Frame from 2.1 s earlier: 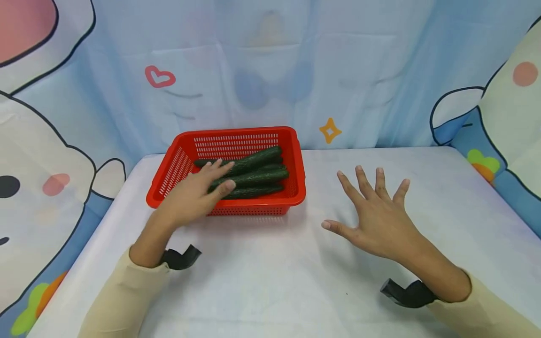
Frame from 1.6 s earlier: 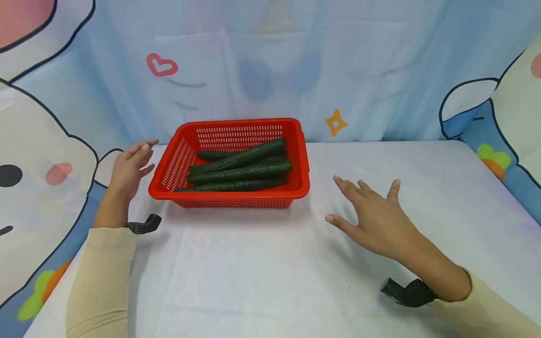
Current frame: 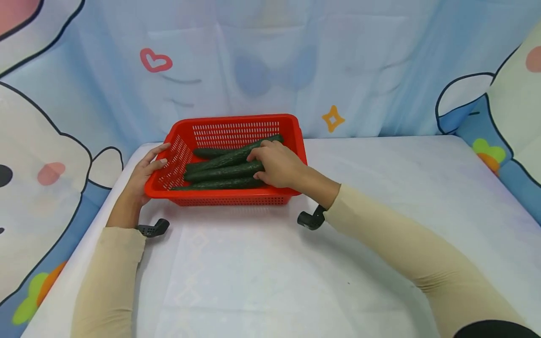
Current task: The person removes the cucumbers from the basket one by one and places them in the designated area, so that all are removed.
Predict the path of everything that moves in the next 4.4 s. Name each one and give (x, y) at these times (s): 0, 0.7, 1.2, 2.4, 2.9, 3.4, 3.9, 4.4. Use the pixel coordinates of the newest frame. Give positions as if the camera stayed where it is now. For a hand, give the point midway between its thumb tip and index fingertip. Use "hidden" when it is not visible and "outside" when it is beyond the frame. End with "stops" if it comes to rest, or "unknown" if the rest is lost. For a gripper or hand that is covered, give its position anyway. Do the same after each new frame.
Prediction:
long dark green cucumber: (237, 171) (237, 170) (238, 170) (237, 169) (235, 164) (229, 160) (228, 160) (244, 155)
right hand: (268, 169) (270, 166) (270, 167) (267, 165) (263, 161) (262, 156) (264, 155) (286, 149)

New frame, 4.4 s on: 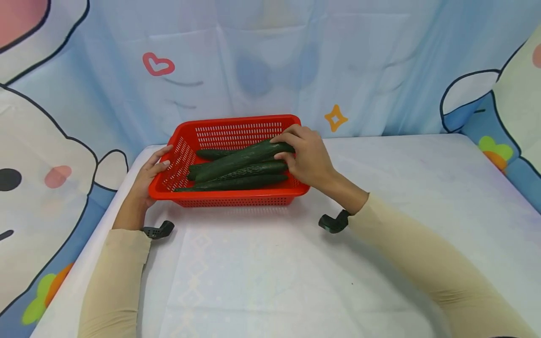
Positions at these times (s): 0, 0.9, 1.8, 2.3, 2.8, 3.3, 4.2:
long dark green cucumber: (245, 157) (321, 138) (354, 128) (354, 132) (350, 147) (351, 147) (354, 150)
right hand: (287, 150) (365, 137) (395, 128) (393, 130) (382, 143) (381, 146) (360, 143)

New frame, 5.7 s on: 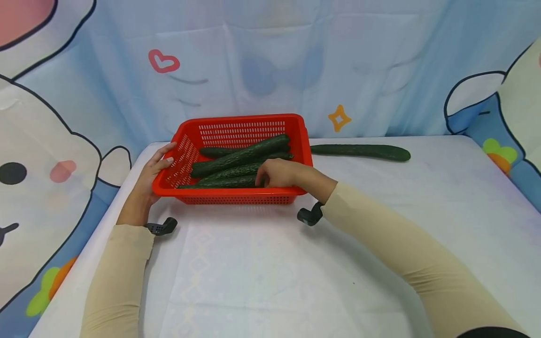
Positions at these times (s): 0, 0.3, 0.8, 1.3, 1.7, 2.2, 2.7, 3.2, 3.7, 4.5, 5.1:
long dark green cucumber: (237, 182) (237, 182) (237, 182) (236, 182) (236, 182) (237, 181) (237, 181) (238, 179) (238, 178) (236, 173) (236, 167)
right hand: (275, 188) (275, 192) (274, 193) (274, 190) (274, 186) (272, 177) (265, 179) (264, 180) (263, 177) (262, 171) (266, 165)

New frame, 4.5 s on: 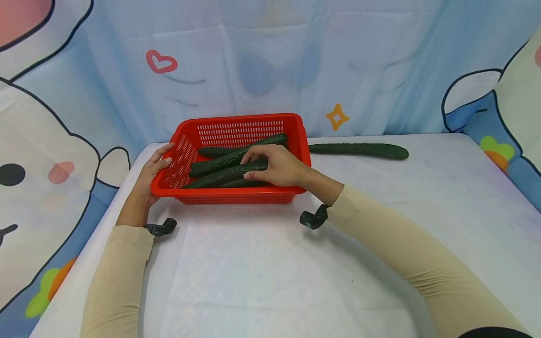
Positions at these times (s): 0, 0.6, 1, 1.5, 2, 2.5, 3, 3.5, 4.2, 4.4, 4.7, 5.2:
long dark green cucumber: (234, 173) (234, 167) (235, 159) (240, 165) (244, 166) (252, 168) (292, 138) (333, 129) (372, 125) (377, 126) (368, 136) (360, 146)
right hand: (260, 170) (264, 164) (267, 159) (274, 164) (279, 167) (288, 170) (329, 144) (368, 132) (407, 128) (409, 130) (393, 138) (382, 147)

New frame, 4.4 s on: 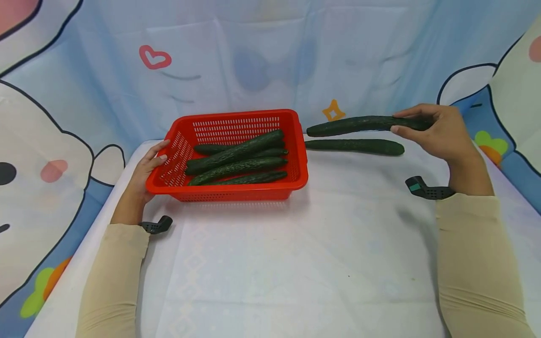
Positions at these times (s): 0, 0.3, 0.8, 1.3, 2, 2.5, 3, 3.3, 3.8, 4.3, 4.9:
long dark green cucumber: (373, 122) (364, 132) (356, 142) (356, 148) (356, 152) stops
right hand: (405, 126) (389, 134) (378, 143) (381, 150) (381, 154) (380, 156) (380, 155) (380, 155) (373, 149) (343, 146) (293, 169)

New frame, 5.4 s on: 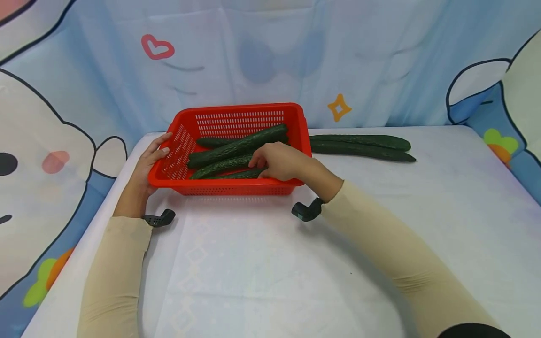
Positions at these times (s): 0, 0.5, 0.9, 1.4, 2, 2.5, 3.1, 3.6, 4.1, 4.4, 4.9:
dark green cucumber: (243, 175) (243, 175) (242, 176) (243, 175) (243, 176) (244, 177) (244, 177) (242, 176) (241, 170) (240, 166) (237, 163)
right hand: (270, 173) (263, 175) (266, 176) (267, 174) (266, 178) (270, 180) (269, 180) (264, 175) (261, 168) (260, 164) (257, 161)

